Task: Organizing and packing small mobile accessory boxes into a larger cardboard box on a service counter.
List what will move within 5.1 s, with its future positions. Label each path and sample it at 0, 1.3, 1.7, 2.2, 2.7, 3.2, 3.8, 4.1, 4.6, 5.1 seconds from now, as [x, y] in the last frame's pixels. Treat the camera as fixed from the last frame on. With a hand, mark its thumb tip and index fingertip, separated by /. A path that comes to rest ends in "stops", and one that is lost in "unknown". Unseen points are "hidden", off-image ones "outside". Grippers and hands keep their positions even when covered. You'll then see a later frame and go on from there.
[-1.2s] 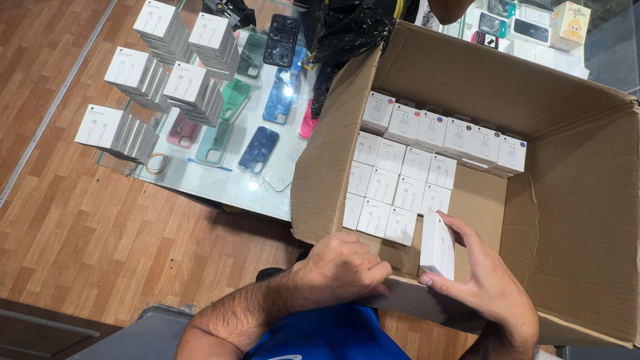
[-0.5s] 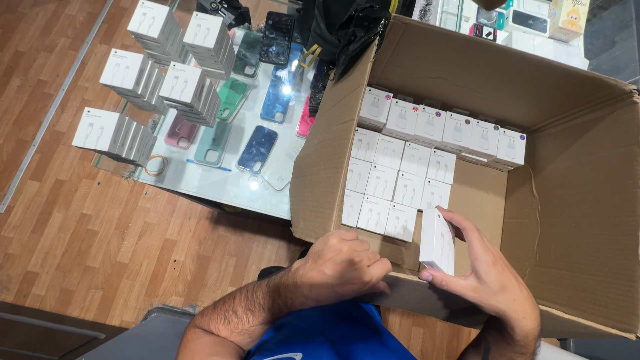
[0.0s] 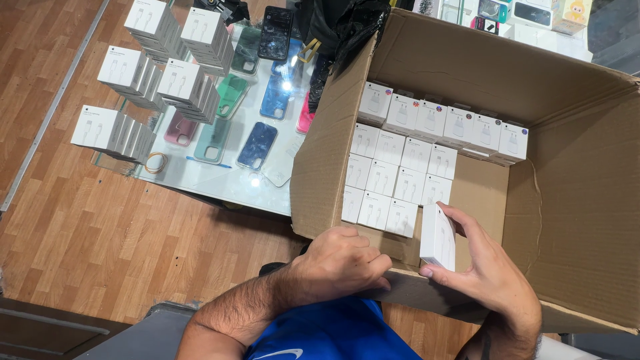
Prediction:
small white cable box: [438, 237] [437, 236] [437, 236] [452, 240] [485, 198] [459, 177] [459, 171] [461, 170] [472, 171] [472, 171]
left hand: [389, 284]/[365, 267] [389, 285]/[365, 268] [390, 285]/[366, 267] [399, 286]/[369, 269] [403, 283]/[373, 267] [400, 278]/[366, 267] [400, 288]/[375, 268] [392, 288]/[376, 265] [407, 295]/[375, 264] [419, 307]/[396, 262]
right hand: [425, 272]/[441, 208] [425, 272]/[442, 208] [424, 272]/[442, 208] [442, 279]/[463, 207] [491, 225]/[499, 182] [464, 201]/[465, 167] [471, 185]/[471, 159] [467, 188]/[469, 160] [496, 280]/[479, 221] [484, 243]/[482, 203]

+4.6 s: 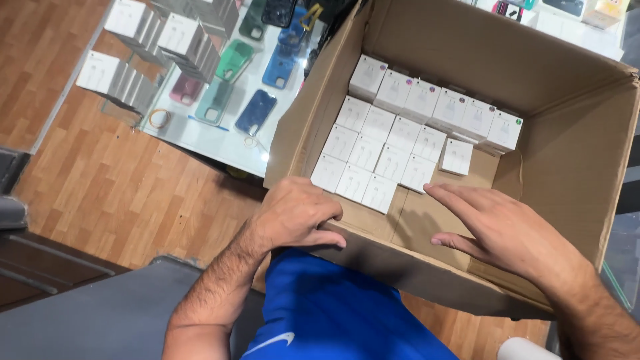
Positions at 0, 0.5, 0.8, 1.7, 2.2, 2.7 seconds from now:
left hand: [348, 247]/[326, 218] [351, 254]/[341, 215] [350, 240]/[344, 202] [343, 209]/[351, 192] [345, 209]/[350, 192] [341, 206]/[339, 195]
right hand: [433, 243]/[428, 189] [428, 210]/[433, 171] [389, 206]/[394, 171] [388, 198]/[388, 172] [396, 193]/[395, 165] [424, 166]/[429, 140]

